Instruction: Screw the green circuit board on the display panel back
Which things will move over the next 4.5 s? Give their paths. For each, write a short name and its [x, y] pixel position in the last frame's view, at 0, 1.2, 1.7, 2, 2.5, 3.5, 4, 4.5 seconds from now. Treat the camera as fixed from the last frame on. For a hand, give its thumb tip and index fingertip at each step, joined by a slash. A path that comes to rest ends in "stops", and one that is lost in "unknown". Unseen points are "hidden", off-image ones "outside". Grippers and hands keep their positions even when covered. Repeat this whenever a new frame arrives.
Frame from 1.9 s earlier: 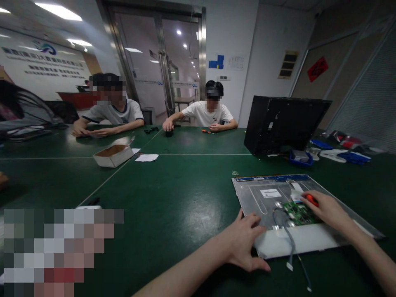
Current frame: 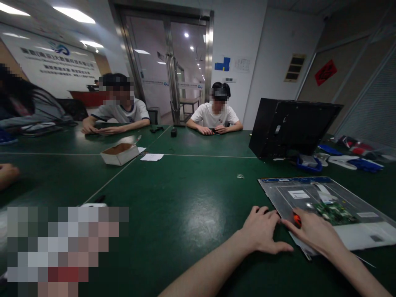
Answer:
silver display panel: [325, 212] [347, 206] [286, 232] [257, 239] [222, 242] [205, 243] stops
orange-handled screwdriver: [298, 219] [333, 227] [240, 269] [203, 279] [284, 225] [254, 238] [246, 232] [236, 226]
left hand: [298, 253]/[281, 224] [261, 290]/[258, 268] [232, 214]/[234, 207] [215, 209]/[218, 202] [186, 223]/[190, 208] [173, 248]/[179, 247] [179, 235]/[185, 239] [200, 212]/[204, 213]
right hand: [285, 217]/[291, 217] [322, 216]/[317, 214] outside/[222, 255] outside/[194, 269] [273, 221]/[266, 211] [253, 240]/[245, 238] [246, 232]/[239, 233] [237, 225]/[230, 226]

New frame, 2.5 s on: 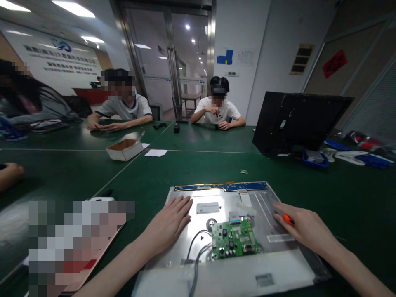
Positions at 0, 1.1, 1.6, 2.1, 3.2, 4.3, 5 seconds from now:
silver display panel: [226, 235] [209, 236] stops
green circuit board: [234, 238] [234, 238] [234, 238] [234, 238] [234, 238] [209, 213] [209, 217]
orange-handled screwdriver: [288, 219] [258, 232] [249, 226] [240, 220] [203, 206] [218, 205] [220, 210]
left hand: [191, 217]/[194, 202] [179, 240]/[185, 240] [184, 228]/[190, 232] [204, 206]/[208, 207] [189, 210]/[190, 211] [190, 207]/[189, 211] [192, 206]/[190, 209]
right hand: [277, 216]/[270, 206] [257, 234]/[249, 232] [250, 226]/[243, 226] [241, 219]/[234, 220] [201, 209]/[199, 208] [215, 206]/[212, 206] [216, 211]/[213, 211]

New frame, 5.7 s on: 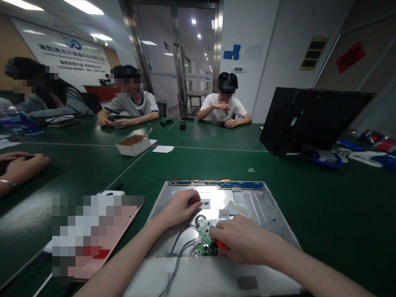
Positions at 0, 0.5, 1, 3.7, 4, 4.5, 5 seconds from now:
green circuit board: [220, 238] [220, 237] [236, 236] stops
orange-handled screwdriver: [222, 245] [222, 245] [275, 201] hidden [240, 190] [220, 186] [232, 185]
left hand: [200, 203]/[198, 206] [201, 204]/[198, 206] [200, 207]/[199, 207] [207, 204]/[208, 207] [210, 204]/[210, 208] [216, 210]/[215, 215] [216, 218]/[218, 221]
right hand: [220, 252]/[220, 245] [222, 253]/[221, 247] [257, 198]/[247, 201] unknown

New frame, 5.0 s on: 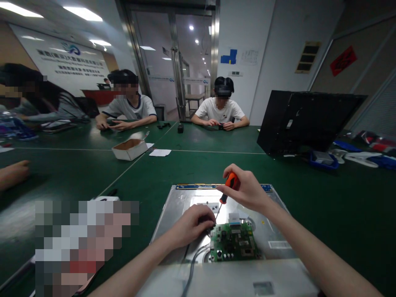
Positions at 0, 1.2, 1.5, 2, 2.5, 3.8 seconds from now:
orange-handled screwdriver: [227, 189] [226, 191] [226, 191] [226, 192] [224, 193] [218, 200]
right hand: [216, 190]/[224, 181] [217, 193]/[222, 184] [216, 196]/[221, 185] [216, 197]/[220, 186] [214, 199]/[217, 187] [212, 209]/[208, 194]

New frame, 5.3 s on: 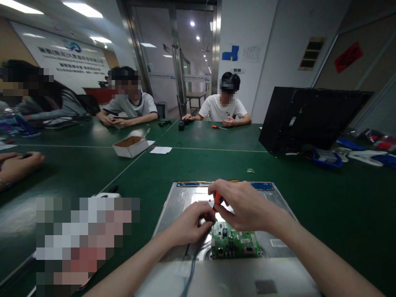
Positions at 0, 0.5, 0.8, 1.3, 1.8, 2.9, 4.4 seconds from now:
right hand: [220, 207]/[209, 197] [220, 205]/[210, 197] [215, 206]/[212, 196] [219, 203]/[214, 197] [216, 201]/[217, 196] stops

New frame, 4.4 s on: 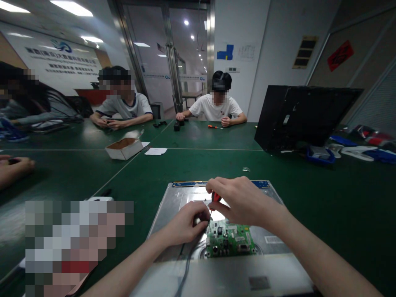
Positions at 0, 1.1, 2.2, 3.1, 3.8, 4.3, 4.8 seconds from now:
left hand: [206, 223]/[209, 222] [204, 222]/[210, 221] [199, 213]/[206, 218] [206, 214]/[208, 217] [204, 216]/[208, 216] [205, 223]/[207, 225] [203, 222]/[207, 225]

